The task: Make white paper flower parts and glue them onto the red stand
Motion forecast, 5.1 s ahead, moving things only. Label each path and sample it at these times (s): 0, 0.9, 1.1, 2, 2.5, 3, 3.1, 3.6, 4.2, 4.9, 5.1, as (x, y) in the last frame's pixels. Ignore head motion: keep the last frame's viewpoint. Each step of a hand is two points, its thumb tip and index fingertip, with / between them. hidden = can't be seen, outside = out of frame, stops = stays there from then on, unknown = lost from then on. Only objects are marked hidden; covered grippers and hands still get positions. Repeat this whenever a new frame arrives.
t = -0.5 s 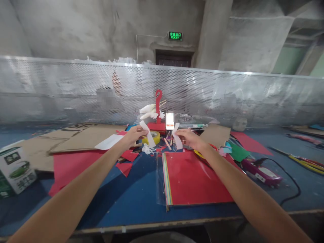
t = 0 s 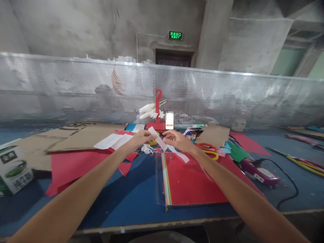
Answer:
white paper strip (twisted flower piece): (158, 139) (160, 145) (160, 145) (158, 149) (157, 148) (163, 140) stops
left hand: (159, 136)/(158, 138) (161, 147)/(163, 147) (161, 148)/(162, 149) (157, 150)/(156, 153) (155, 149)/(153, 151) (159, 148)/(156, 146) (159, 148)/(157, 145) (161, 147)/(162, 142) (162, 146)/(161, 140) (163, 144)/(165, 144) (163, 142)/(163, 142)
right hand: (163, 141)/(163, 136) (162, 146)/(165, 144) (161, 146)/(165, 145) (160, 149)/(160, 150) (159, 148)/(159, 150) (162, 141)/(163, 144) (162, 140)/(163, 143) (164, 139)/(164, 141) (164, 135)/(165, 138) (164, 141)/(164, 140) (164, 142)/(163, 135)

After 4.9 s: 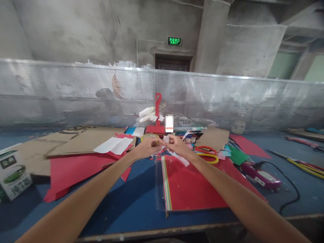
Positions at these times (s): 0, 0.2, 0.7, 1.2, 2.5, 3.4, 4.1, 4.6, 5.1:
white paper strip (twisted flower piece): (165, 142) (164, 143) (159, 147) (159, 147) (160, 149) (160, 145) (163, 147) (160, 147) (159, 147)
left hand: (163, 148)/(165, 147) (163, 145)/(163, 146) (162, 142)/(159, 141) (158, 141)/(162, 140) (160, 143)/(162, 143) (157, 145)/(160, 144) (161, 149)/(159, 150) stops
right hand: (163, 144)/(164, 143) (164, 145)/(163, 139) (160, 146)/(161, 142) (162, 147)/(162, 143) (164, 148)/(162, 147) (163, 145)/(163, 145) (162, 150)/(159, 147) stops

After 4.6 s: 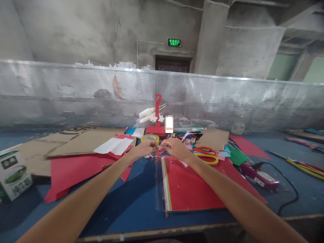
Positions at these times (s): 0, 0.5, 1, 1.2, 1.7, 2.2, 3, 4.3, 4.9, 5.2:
left hand: (161, 149)/(158, 152) (160, 149)/(158, 151) (161, 149)/(158, 151) (161, 148)/(158, 151) (162, 147)/(158, 150) (162, 147)/(159, 149) (161, 146)/(158, 150) (159, 147)/(157, 149) (157, 149)/(157, 151) (150, 148)/(152, 148)
right hand: (161, 147)/(159, 148) (161, 146)/(159, 148) (162, 145)/(161, 148) (162, 145)/(161, 147) (163, 144)/(162, 146) (162, 141)/(168, 153) (162, 143)/(165, 153) (163, 144)/(163, 146) (164, 141)/(167, 149) (184, 130)/(183, 131)

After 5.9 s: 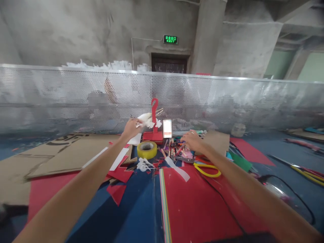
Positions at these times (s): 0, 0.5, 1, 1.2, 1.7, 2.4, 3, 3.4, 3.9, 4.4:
blue hot glue gun: (188, 143) (188, 143) (188, 143) (188, 143) (185, 136) (185, 124) (188, 114) (183, 131) (184, 139) (182, 137)
left hand: (141, 127)/(143, 124) (143, 118)/(144, 116) (143, 121)/(147, 119) (144, 125)/(147, 122) (145, 120)/(144, 120) (147, 119)/(148, 119) stops
right hand: (184, 144)/(182, 143) (188, 150)/(188, 152) (181, 142)/(190, 143) (180, 143)/(189, 143) (180, 131)/(179, 134) (183, 126)/(185, 127) (187, 117)/(188, 119) (180, 137)/(183, 135) (184, 143)/(185, 138) (186, 160)/(183, 157)

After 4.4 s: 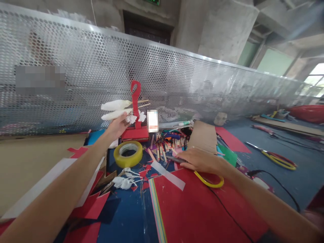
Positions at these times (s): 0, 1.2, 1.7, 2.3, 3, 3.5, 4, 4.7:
blue hot glue gun: (173, 136) (169, 135) (173, 123) (179, 114) (187, 124) (172, 123) (160, 111) (158, 110)
scissors with yellow and red handles: (199, 171) (169, 175) stops
right hand: (181, 165)/(175, 159) (168, 138)/(173, 140) (175, 127)/(174, 126) (177, 125)/(175, 122) (181, 126)/(177, 118) (166, 126)/(166, 134) (156, 115)/(152, 117) (154, 113)/(154, 119)

